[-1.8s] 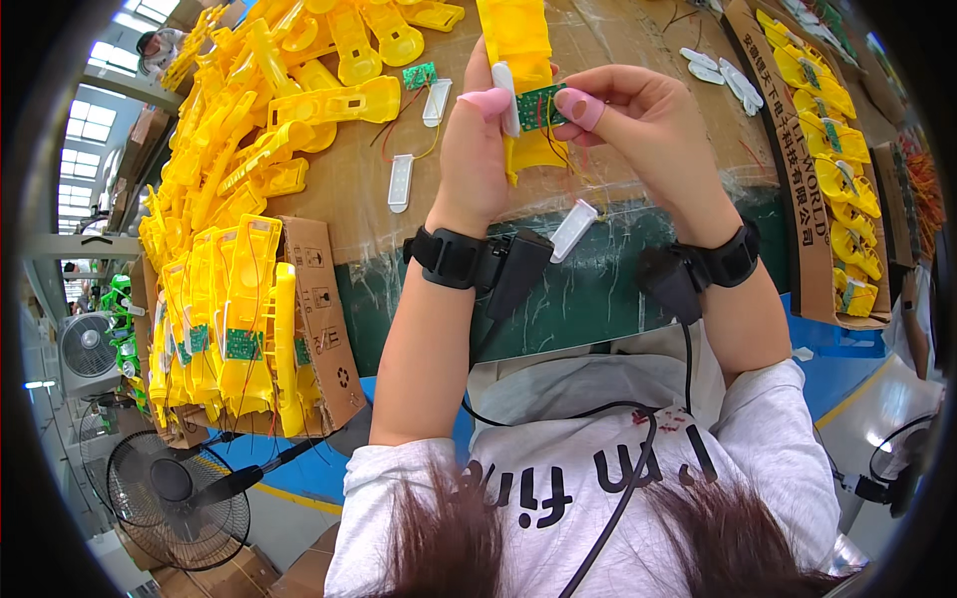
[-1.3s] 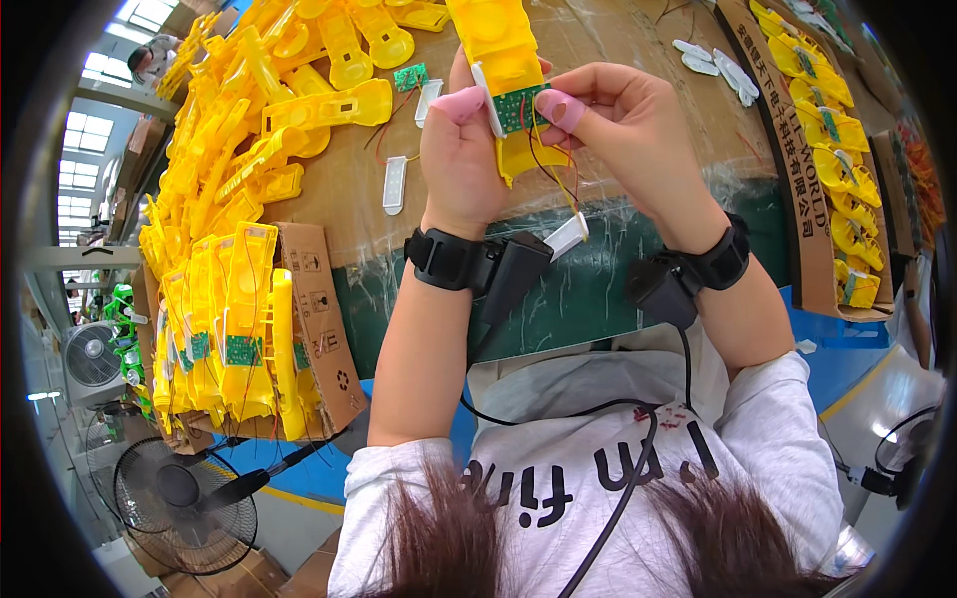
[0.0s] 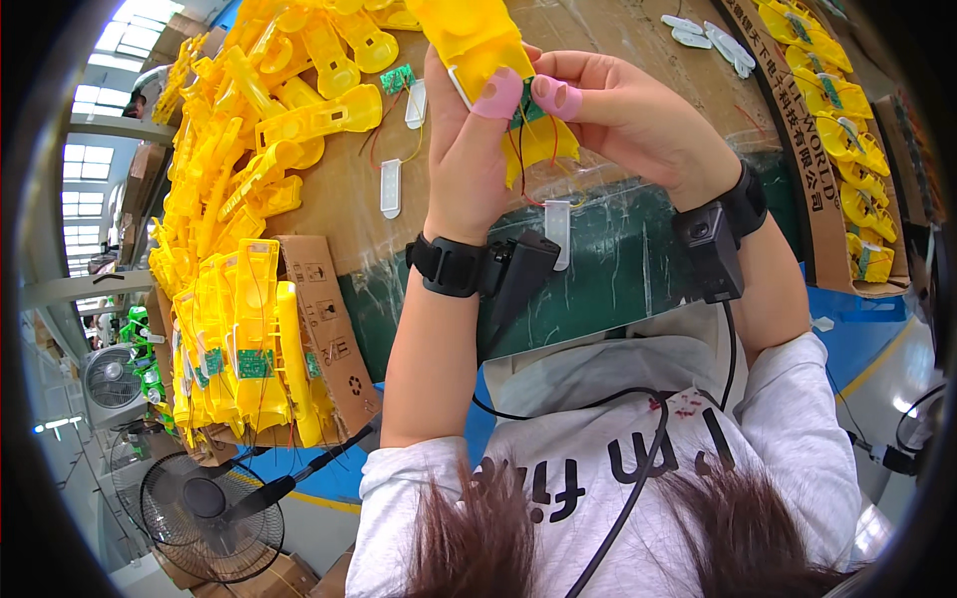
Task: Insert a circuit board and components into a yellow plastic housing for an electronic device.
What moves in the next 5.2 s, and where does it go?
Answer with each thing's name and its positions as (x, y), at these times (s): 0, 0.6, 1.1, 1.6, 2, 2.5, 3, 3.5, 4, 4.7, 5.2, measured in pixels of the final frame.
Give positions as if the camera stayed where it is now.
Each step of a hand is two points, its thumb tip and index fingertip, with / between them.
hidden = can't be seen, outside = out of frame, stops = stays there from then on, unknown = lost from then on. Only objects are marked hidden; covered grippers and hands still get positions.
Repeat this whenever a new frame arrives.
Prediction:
yellow plastic housing: (487, 63) (491, 63) (489, 60) (532, 32) (548, 34) (536, 34) (501, 38) (502, 40) (530, 24) (533, 30) (476, 89)
green circuit board with wires: (523, 103) (528, 109) (530, 107) (525, 63) (533, 68) (527, 67) (513, 95) (513, 104) (529, 58) (527, 55) (492, 131)
white oval switch cover: (461, 88) (466, 92) (464, 93) (495, 54) (511, 54) (500, 56) (478, 93) (478, 101) (489, 40) (493, 32) (464, 143)
white wired light module: (556, 233) (553, 238) (554, 240) (555, 204) (555, 208) (554, 209) (547, 212) (547, 213) (540, 174) (529, 192) (557, 198)
left hand: (492, 72)/(492, 34) (516, 78)/(498, 36) (514, 77)/(496, 36) (529, 75)/(517, 27) (532, 76)/(522, 32) (524, 76)/(514, 31) (530, 90)/(486, 41) (527, 94)/(475, 45) (527, 82)/(490, 26) (516, 76)/(472, 48) (419, 56)/(500, 48)
right hand: (543, 87)/(511, 87) (537, 86)/(512, 81) (537, 85)/(515, 76) (552, 57)/(528, 31) (546, 59)/(546, 29) (541, 67)/(533, 31) (554, 87)/(526, 27) (548, 88)/(525, 38) (571, 51)/(549, 3) (562, 65)/(536, 16) (524, 116)/(498, 89)

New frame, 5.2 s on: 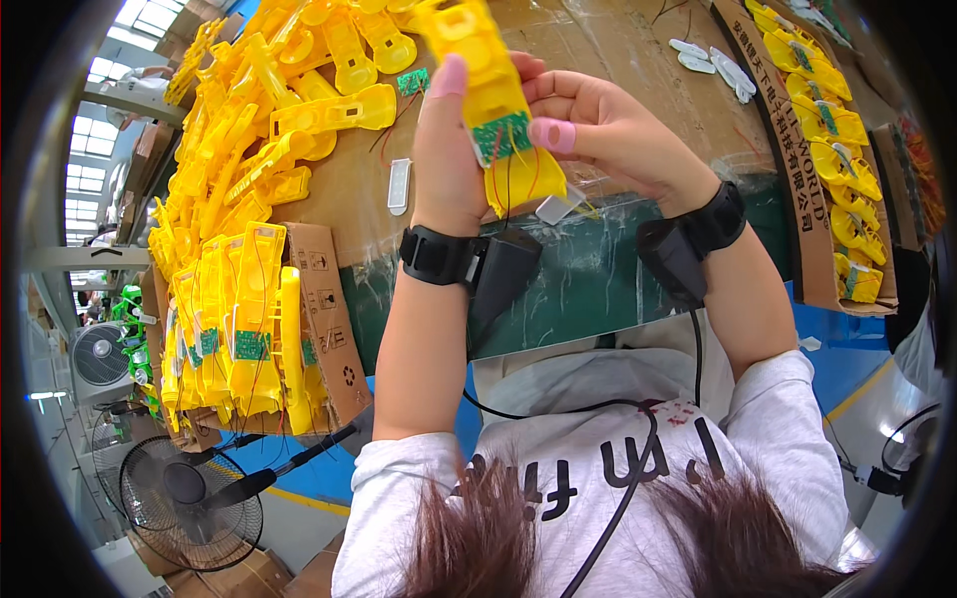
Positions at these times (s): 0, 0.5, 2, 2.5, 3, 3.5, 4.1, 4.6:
yellow plastic housing: (490, 97) (366, 121) (567, 116) (582, 115) (765, 31) (805, 47) hidden hidden
green circuit board with wires: (502, 138) (396, 114) (559, 169) (576, 163) (758, 30) hidden hidden hidden
white oval switch cover: (476, 147) (378, 133) (542, 164) (557, 155) hidden hidden hidden hidden
white wired light module: (559, 205) (571, 121) hidden hidden hidden hidden hidden hidden
yellow plastic housing: (333, 112) (333, 112) (333, 112) (333, 112) (333, 112) (333, 112) (333, 115) (472, 7)
left hand: (441, 61)/(516, 60) (325, 132)/(340, 98) (570, 115)/(584, 83) (573, 102)/(592, 100) (538, 82)/(581, 82) (553, 88)/(576, 112) (602, 88)/(623, 116) (494, 69)/(520, 52)
right hand: (535, 126)/(511, 99) (564, 109)/(524, 64) (613, 32)/(595, 31) (620, 26)/(605, 27) unknown

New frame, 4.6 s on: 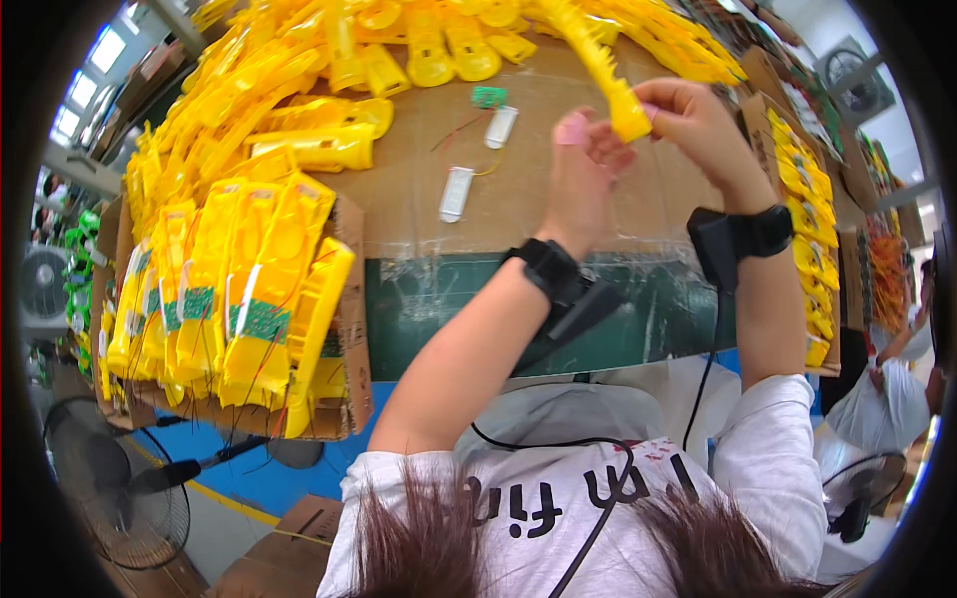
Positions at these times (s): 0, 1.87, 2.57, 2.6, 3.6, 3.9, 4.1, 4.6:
yellow plastic housing: (595, 63) (623, 157) (617, 157) (616, 158) (697, 232) (675, 164) (571, 126) (617, 138)
green circuit board with wires: (489, 96) (489, 96) (489, 96) (489, 96) (475, 84) (593, 102) (682, 131) (661, 153)
white oval switch cover: hidden (636, 178) (621, 181) (620, 181) (667, 239) (610, 180) (543, 120) (606, 178)
white wired light module: (456, 194) (456, 194) (456, 194) (456, 194) (456, 194) (553, 147) (679, 207) (664, 213)
left hand: (578, 119)/(597, 111) (604, 143)/(617, 120) (620, 169)/(585, 113) (619, 165)/(585, 113) (679, 274)/(736, 249) (624, 219)/(702, 166) (587, 118)/(590, 78) (644, 182)/(621, 118)
right hand: (635, 113)/(623, 103) (646, 177)/(637, 149) (635, 177)/(633, 154) (635, 176)/(632, 154) (488, 92)/(487, 80) (650, 88)/(638, 70) (697, 134)/(681, 114) (677, 153)/(659, 137)

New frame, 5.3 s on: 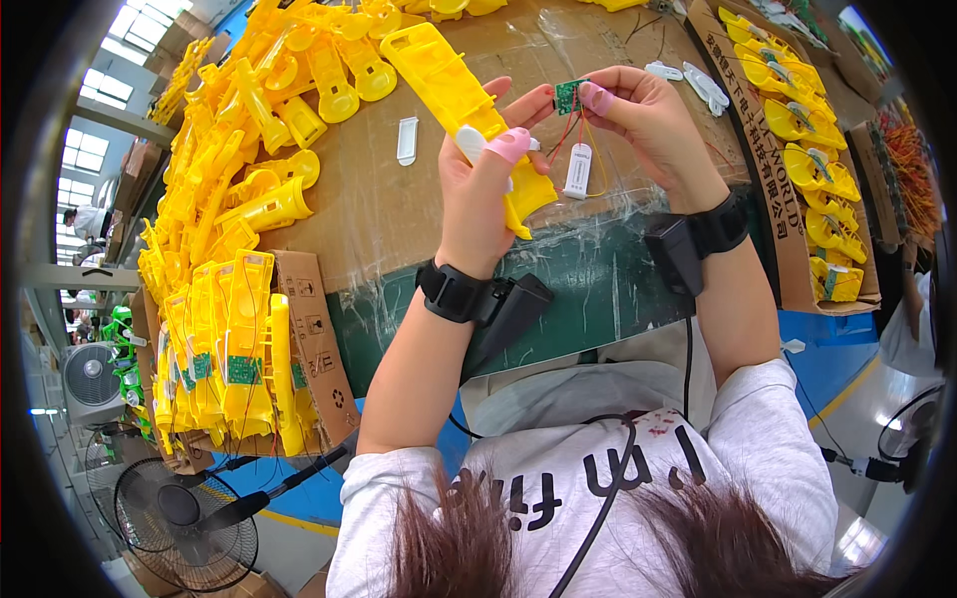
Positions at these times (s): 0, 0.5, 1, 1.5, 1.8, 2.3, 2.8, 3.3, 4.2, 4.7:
yellow plastic housing: (467, 120) (482, 115) (483, 98) (464, 95) (473, 97) (488, 99) (489, 99) (494, 99) (492, 95) (485, 98)
green circuit board with wires: (570, 97) (580, 80) (521, 130) (511, 141) (506, 145) (510, 149) (511, 151) stops
white oval switch cover: (477, 149) (487, 139) (475, 137) (459, 141) (466, 142) (480, 150) (480, 152) (483, 152) stops
white wired light module: (577, 170) (577, 167) (570, 174) (558, 186) (554, 191) (561, 194) (560, 197) (565, 197) (564, 197) (555, 199)
left hand: (516, 129)/(506, 84) (525, 125)/(518, 89) (446, 101)/(482, 65) (433, 111)/(454, 57) (443, 114)/(474, 68) (475, 112)/(505, 86) (466, 113)/(503, 86) (467, 113)/(500, 83) (450, 109)/(483, 68) (442, 113)/(492, 76)
right hand: (586, 91)/(577, 83) (598, 78)/(595, 71) (556, 128)/(542, 115) (545, 138)/(532, 123) (536, 144)/(531, 132) (537, 143)/(532, 133) (536, 147)/(533, 142) (536, 143)/(537, 140) (538, 146)/(544, 140) (537, 151)/(545, 141)

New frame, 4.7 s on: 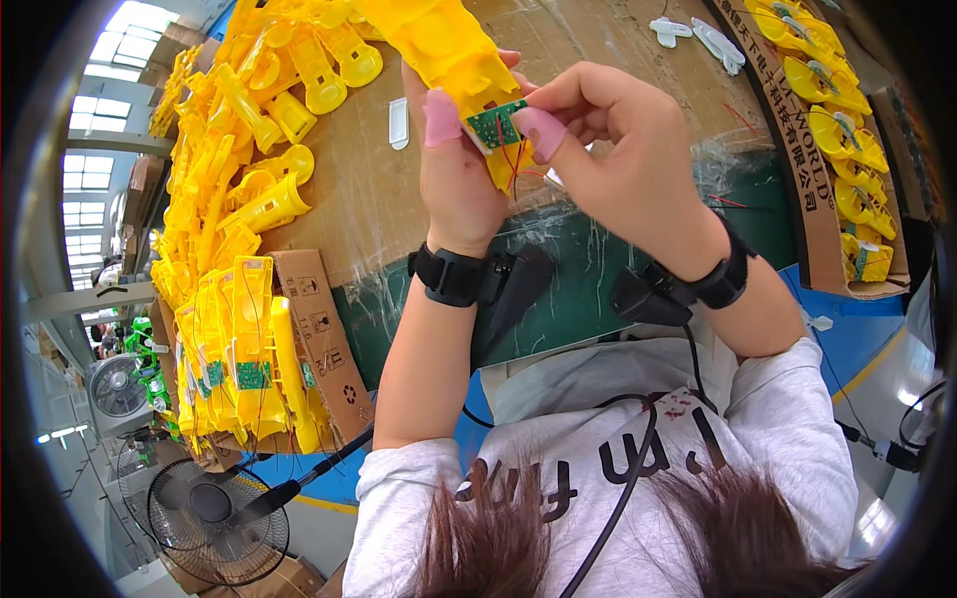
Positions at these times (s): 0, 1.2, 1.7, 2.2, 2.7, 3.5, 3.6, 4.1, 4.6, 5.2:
yellow plastic housing: (464, 72) (414, 75) (465, 88) (478, 81) (488, 82) (486, 76) (485, 76) (479, 69) stops
green circuit board with wires: (498, 126) (540, 75) (530, 92) (513, 120) (510, 123) (504, 124) (503, 125) (523, 115) stops
white oval switch cover: (473, 136) (446, 145) (459, 128) (474, 130) (477, 127) (470, 117) (470, 120) (462, 106) stops
left hand: (415, 95)/(470, 47) (529, 97)/(431, 64) (414, 95)/(483, 56) (438, 89)/(480, 56) (447, 88)/(506, 63) (440, 101)/(494, 57) (443, 101)/(494, 57) (492, 87)/(491, 53) (494, 88)/(505, 60) (502, 88)/(502, 56)
right hand: (527, 125)/(537, 112) (564, 73)/(564, 69) (561, 77)/(549, 79) (542, 114)/(544, 108) (535, 115)/(532, 111) (534, 122)/(540, 115) (533, 123)/(540, 117) (545, 110)/(551, 95) (543, 108)/(527, 85) (536, 105)/(516, 74)

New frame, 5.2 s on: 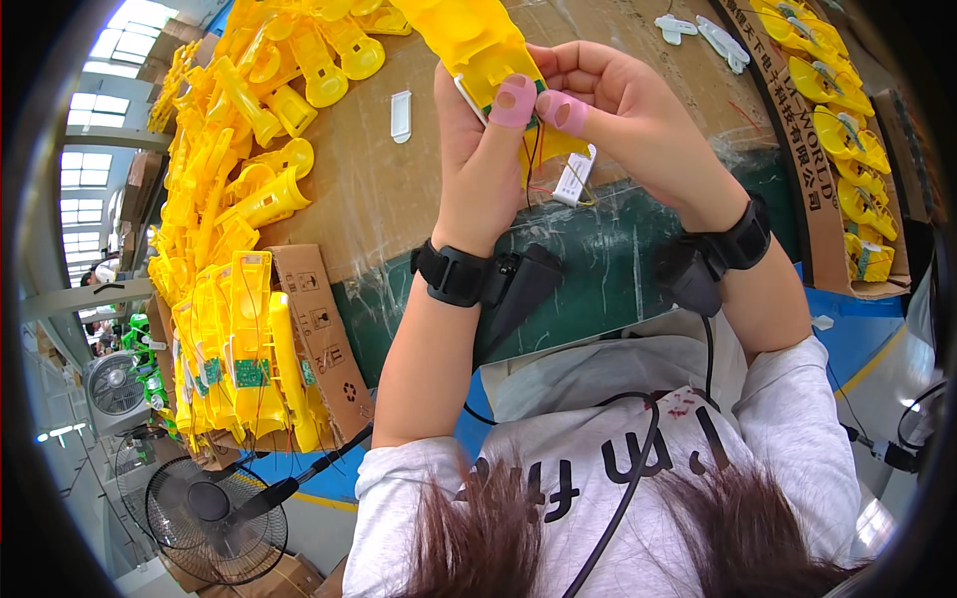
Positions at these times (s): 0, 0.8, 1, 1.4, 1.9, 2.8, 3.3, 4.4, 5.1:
yellow plastic housing: (490, 60) (564, 39) (569, 44) (527, 38) (514, 46) (542, 35) (557, 37) (503, 90) (545, 110)
green circuit board with wires: (531, 105) (539, 79) (541, 83) (529, 80) (516, 102) (541, 56) (560, 56) (522, 137) (546, 165)
white oval switch cover: (470, 100) (521, 65) (523, 69) (486, 65) (481, 93) (504, 36) (520, 34) (501, 136) (529, 157)
white wired light module: (574, 173) (567, 169) (568, 168) (563, 168) (566, 167) (564, 162) (565, 176) (598, 28) (553, 13)
left hand: (510, 80)/(509, 49) (542, 92)/(531, 40) (545, 94)/(532, 40) (525, 88)/(508, 38) (535, 101)/(506, 48) (524, 86)/(485, 40) (475, 68)/(477, 32) (473, 91)/(502, 38) (535, 121)/(574, 67)
right hand: (544, 98)/(523, 67) (556, 78)/(559, 33) (559, 80)/(566, 27) (556, 83)/(549, 27) (564, 104)/(539, 40) (583, 58)/(556, 20) (607, 53)/(560, 22) (630, 31)/(593, 2) (616, 29)/(598, 10)

